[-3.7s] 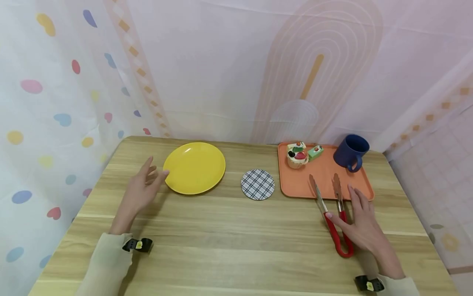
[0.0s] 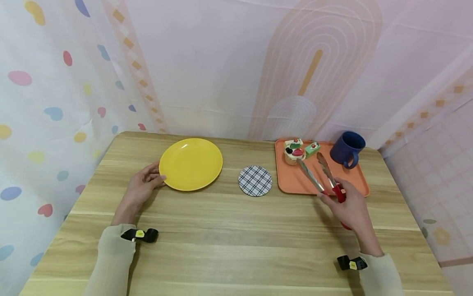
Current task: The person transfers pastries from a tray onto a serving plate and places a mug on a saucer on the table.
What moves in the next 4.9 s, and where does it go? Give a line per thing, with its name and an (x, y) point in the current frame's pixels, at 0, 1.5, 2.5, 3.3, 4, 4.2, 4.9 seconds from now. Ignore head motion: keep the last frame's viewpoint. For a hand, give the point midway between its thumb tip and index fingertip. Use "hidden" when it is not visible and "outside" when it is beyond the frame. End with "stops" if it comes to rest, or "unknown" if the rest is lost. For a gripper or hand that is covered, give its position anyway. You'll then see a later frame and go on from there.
metal tongs with red handles: (330, 189) (319, 178) (312, 175) (312, 175) (312, 174) (311, 174) (306, 172)
right hand: (315, 185) (304, 175) (297, 172) (298, 173) (298, 173) (297, 173) (290, 171)

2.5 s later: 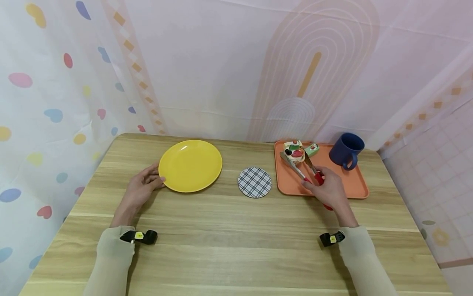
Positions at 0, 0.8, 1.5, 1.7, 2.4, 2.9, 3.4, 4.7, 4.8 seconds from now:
metal tongs with red handles: (311, 176) (311, 176) (311, 176) (311, 176) (305, 174) (298, 172) (292, 173) (273, 172) (272, 172)
round fruit tart: (294, 155) (294, 156) (293, 156) (292, 154) (286, 151) (278, 150) (271, 152) (250, 151) (249, 151)
right hand: (297, 174) (297, 175) (297, 175) (296, 174) (289, 172) (282, 171) (276, 173) (258, 171) (257, 172)

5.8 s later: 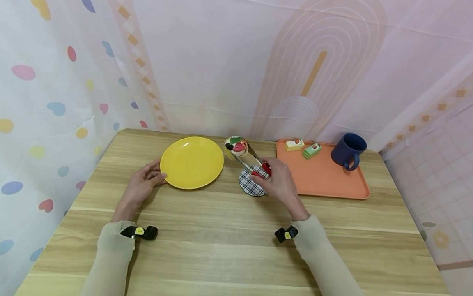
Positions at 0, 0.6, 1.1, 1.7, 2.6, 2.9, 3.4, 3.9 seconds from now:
metal tongs with red handles: (258, 169) (250, 166) (241, 163) (231, 161) (221, 161) stops
round fruit tart: (236, 146) (228, 145) (219, 142) (208, 141) (200, 144) stops
right hand: (244, 167) (236, 165) (227, 163) (217, 161) (207, 160) stops

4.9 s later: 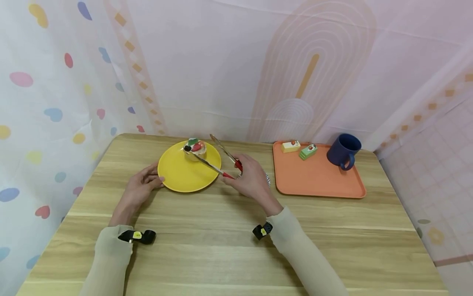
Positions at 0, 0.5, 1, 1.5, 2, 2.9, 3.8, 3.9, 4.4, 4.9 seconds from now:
metal tongs with red handles: (231, 169) (240, 171) (251, 172) (262, 171) (274, 168) (296, 165) (312, 167) (313, 167) (319, 169) (322, 171)
right hand: (216, 167) (226, 169) (237, 169) (247, 168) (259, 165) (281, 162) (296, 164) (298, 164) (305, 165) (308, 167)

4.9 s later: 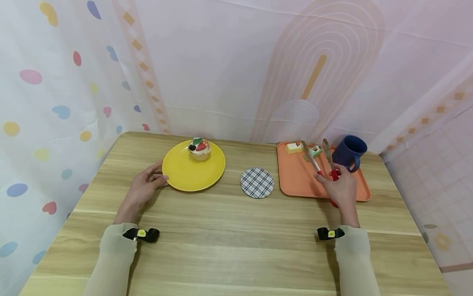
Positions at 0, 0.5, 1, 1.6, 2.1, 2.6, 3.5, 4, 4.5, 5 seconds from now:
metal tongs with red handles: (327, 173) (327, 174) (327, 176) (326, 176) (326, 176) (327, 177) (325, 176) (320, 175) (313, 175) (306, 175)
green cake slice: (316, 151) (316, 151) (316, 151) (314, 152) (314, 153) (315, 152) (312, 149) (306, 148) (298, 149) (289, 149)
right hand: (313, 168) (314, 171) (313, 173) (312, 174) (312, 175) (313, 174) (310, 173) (306, 174) (299, 174) (291, 174)

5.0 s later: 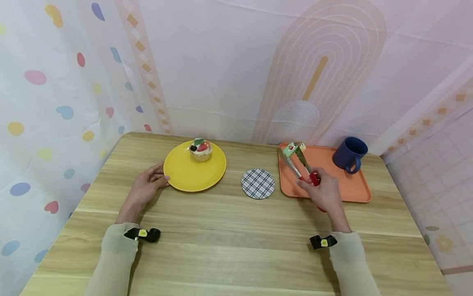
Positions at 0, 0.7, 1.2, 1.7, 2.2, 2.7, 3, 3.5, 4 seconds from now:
metal tongs with red handles: (307, 176) (296, 176) (287, 175) (279, 175) (270, 174) (260, 174) (253, 174) (241, 175) (231, 175)
green cake slice: (290, 150) (278, 150) (269, 150) (260, 149) (249, 148) (238, 148) (230, 149) (217, 151) (206, 152)
right hand: (292, 175) (281, 175) (273, 175) (265, 174) (255, 173) (245, 173) (238, 174) (227, 175) (217, 176)

